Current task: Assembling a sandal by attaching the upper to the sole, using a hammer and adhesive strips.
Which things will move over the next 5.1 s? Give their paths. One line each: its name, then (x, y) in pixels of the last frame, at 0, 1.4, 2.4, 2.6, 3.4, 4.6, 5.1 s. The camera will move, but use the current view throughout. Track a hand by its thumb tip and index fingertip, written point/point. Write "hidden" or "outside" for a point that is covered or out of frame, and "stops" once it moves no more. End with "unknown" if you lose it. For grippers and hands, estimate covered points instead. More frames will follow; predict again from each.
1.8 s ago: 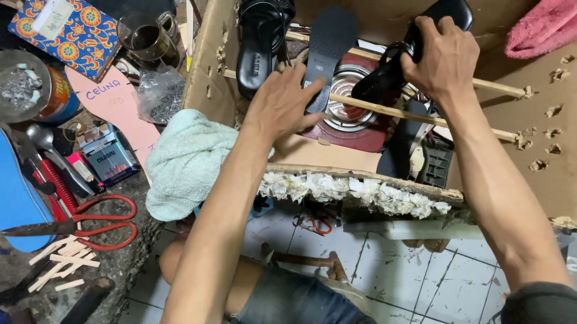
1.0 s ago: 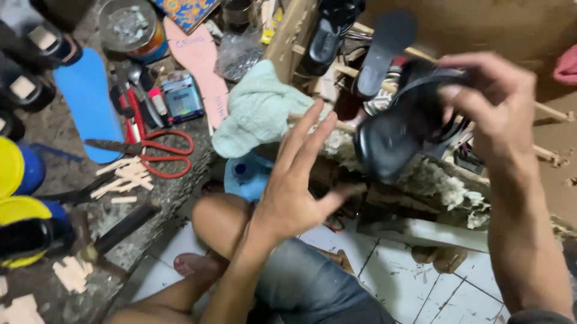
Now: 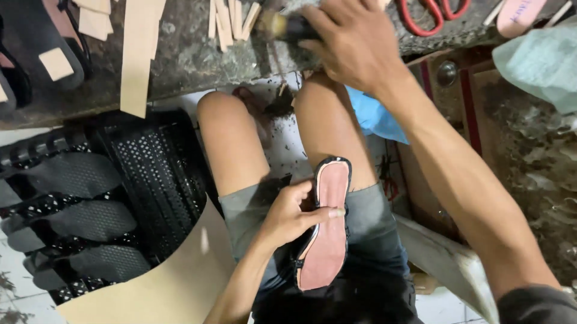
black strappy sandal upper with pink underside: (325, 225) (335, 211) (338, 212) (317, 204) (306, 196) (315, 199) (316, 199)
hammer with black grip: (293, 27) (413, 161) (408, 205) (430, 210) (412, 205) (414, 257) (363, 252)
left hand: (341, 212)/(308, 206) (345, 195)/(337, 190) (344, 196)/(336, 179) (311, 196)/(292, 175) (282, 199)/(269, 190) (289, 201)/(280, 195) (303, 204)/(298, 198)
right hand: (301, 40)/(306, 14) (397, 176)/(405, 190) (390, 220)/(386, 254) (407, 225)/(399, 250) (406, 223)/(402, 247) (407, 261)/(388, 271) (358, 266)/(364, 257)

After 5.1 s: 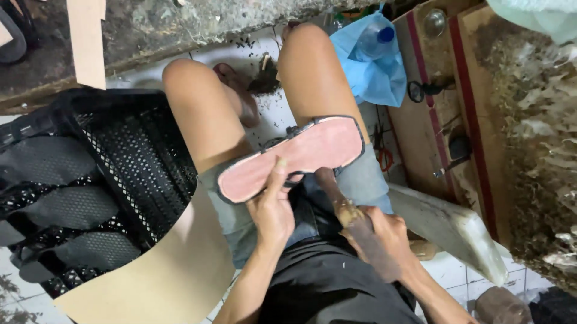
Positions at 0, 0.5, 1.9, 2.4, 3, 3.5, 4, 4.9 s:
black strappy sandal upper with pink underside: (291, 158) (269, 159) (244, 135) (244, 135) (244, 135) (241, 166) (245, 163) (249, 157)
hammer with black grip: (353, 219) (283, 23) outside stops
small beige strip: hidden hidden outside (259, 139) (271, 154) (243, 164) (242, 161) (250, 157)
small beige strip: hidden hidden outside (250, 142) (200, 171) hidden hidden (252, 195)
left hand: (283, 170)/(278, 164) (242, 171)/(231, 159) (207, 11)/outside (250, 128)/(260, 138) (202, 172)/(206, 162) (231, 186)/(233, 178) (235, 187)/(238, 186) (242, 185)/(245, 172)
right hand: (347, 232)/(354, 222) (294, 47)/(301, 11) (220, 7)/outside (267, 136)/(271, 155) (284, 155)/(282, 144) (252, 158)/(251, 157) (256, 155)/(253, 155) (269, 207)/(263, 194)

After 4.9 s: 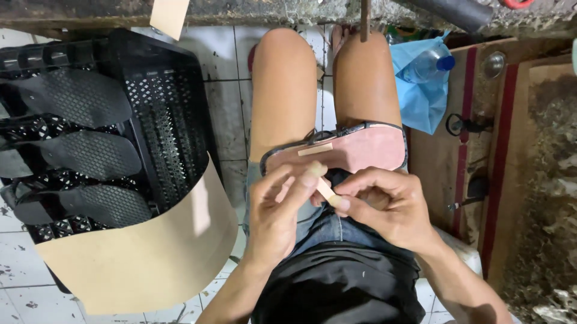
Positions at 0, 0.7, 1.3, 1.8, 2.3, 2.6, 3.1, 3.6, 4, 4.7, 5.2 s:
black strappy sandal upper with pink underside: (335, 151) (332, 153) (336, 150) (333, 142) (343, 165) (369, 211) (414, 221) outside outside (460, 235) (408, 228)
black heeled outsole: hidden hidden hidden hidden hidden hidden outside outside outside outside (462, 295)
small beige strip: (315, 149) (315, 149) (315, 149) (313, 142) (337, 159) (381, 200) (426, 218) outside outside (477, 224) hidden
small beige strip: (325, 190) (315, 170) (318, 164) (315, 159) (335, 177) (360, 212) (408, 211) outside outside (459, 219) hidden
left hand: (322, 177)/(324, 165) (290, 165)/(272, 144) (307, 165)/(275, 144) (295, 166)/(305, 151) (307, 180)/(255, 140) (338, 183)/(320, 156) (428, 181)/(417, 182) outside outside (491, 180)/(482, 161) (433, 195)/(429, 164)
right hand: (336, 205)/(334, 191) (334, 172)/(339, 159) (331, 164)/(343, 153) (321, 154)/(317, 142) (371, 168)/(374, 148) (407, 209)/(408, 189) (569, 238)/(558, 225) outside outside (546, 273)/(549, 248) (427, 255)/(429, 222)

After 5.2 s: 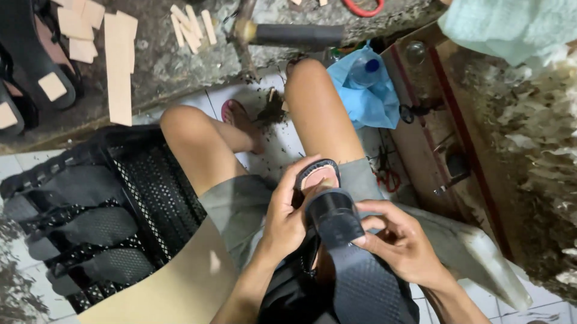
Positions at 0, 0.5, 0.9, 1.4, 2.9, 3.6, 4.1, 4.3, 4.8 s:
black strappy sandal upper with pink underside: (316, 216) (294, 250) (299, 252) (303, 252) (293, 271) (316, 193) (323, 198) (317, 196) (323, 195)
black heeled outsole: (353, 261) (322, 258) (326, 256) (333, 254) (302, 261) (315, 211) (320, 216) (312, 211) (316, 210)
left hand: (324, 183)/(321, 159) (285, 199)/(294, 204) (286, 202)/(312, 181) (294, 204)/(317, 184) (328, 267)/(309, 223) (315, 271)/(289, 215) (321, 272)/(297, 215) (308, 239)/(298, 216) (315, 233)/(305, 217)
right hand: (357, 238)/(353, 208) (349, 242)/(353, 198) (352, 245)/(355, 200) (353, 244)/(356, 200) (333, 275)/(329, 233) (368, 215)/(367, 217) (354, 220)/(337, 215) (325, 224)/(332, 214) (320, 217)/(331, 214)

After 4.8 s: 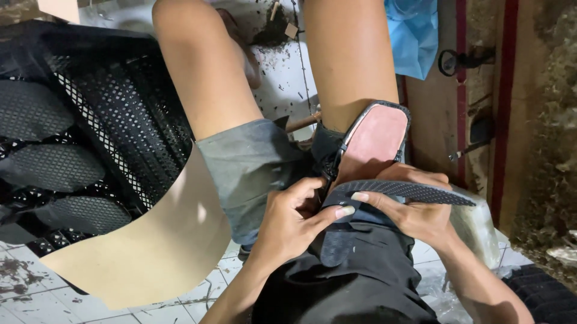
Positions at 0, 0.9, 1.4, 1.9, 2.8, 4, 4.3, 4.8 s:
black strappy sandal upper with pink underside: (361, 165) (362, 164) (364, 158) (366, 170) (364, 180) (367, 238) (366, 238) (353, 247)
black heeled outsole: (374, 196) (375, 192) (375, 176) (375, 198) (373, 209) (364, 253) (362, 253) (350, 262)
left hand: (344, 210)/(331, 187) (349, 204)/(332, 200) (355, 204)/(328, 208) (352, 217)/(312, 188) (354, 219)/(327, 211) (339, 250)/(330, 243) (341, 250)/(333, 244) (347, 250)/(344, 228)
right hand: (355, 193)/(371, 191) (359, 191)/(370, 192) (380, 168)/(416, 118) (378, 193)/(423, 128) (376, 209)/(404, 162) (403, 232)/(424, 218) (402, 231)/(422, 218) (399, 232)/(411, 216)

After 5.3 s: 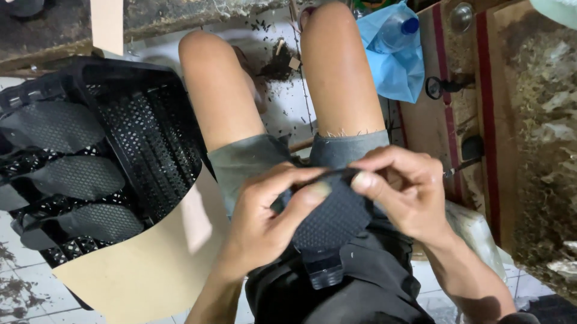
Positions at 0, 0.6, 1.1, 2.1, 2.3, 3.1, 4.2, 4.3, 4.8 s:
black strappy sandal upper with pink underside: (326, 216) (312, 207) (299, 206) (308, 199) (309, 188) (302, 142) (299, 135) (299, 134) (300, 140)
black heeled outsole: (326, 227) (310, 211) (294, 210) (309, 201) (307, 188) (307, 155) (318, 146) (319, 141) (319, 152)
left hand: (322, 193)/(318, 191) (291, 191)/(271, 215) (265, 197)/(255, 213) (295, 202)/(276, 225) (292, 212)/(259, 224) (299, 155)/(294, 147) (314, 140)/(305, 141) (305, 138)/(305, 143) (308, 144)/(307, 149)
right hand: (357, 183)/(351, 173) (344, 168)/(334, 155) (299, 224)/(324, 199) (335, 183)/(332, 187) (328, 199)/(341, 188) (316, 157)/(325, 143) (334, 172)/(334, 125) (344, 173)/(345, 120) (358, 170)/(365, 130)

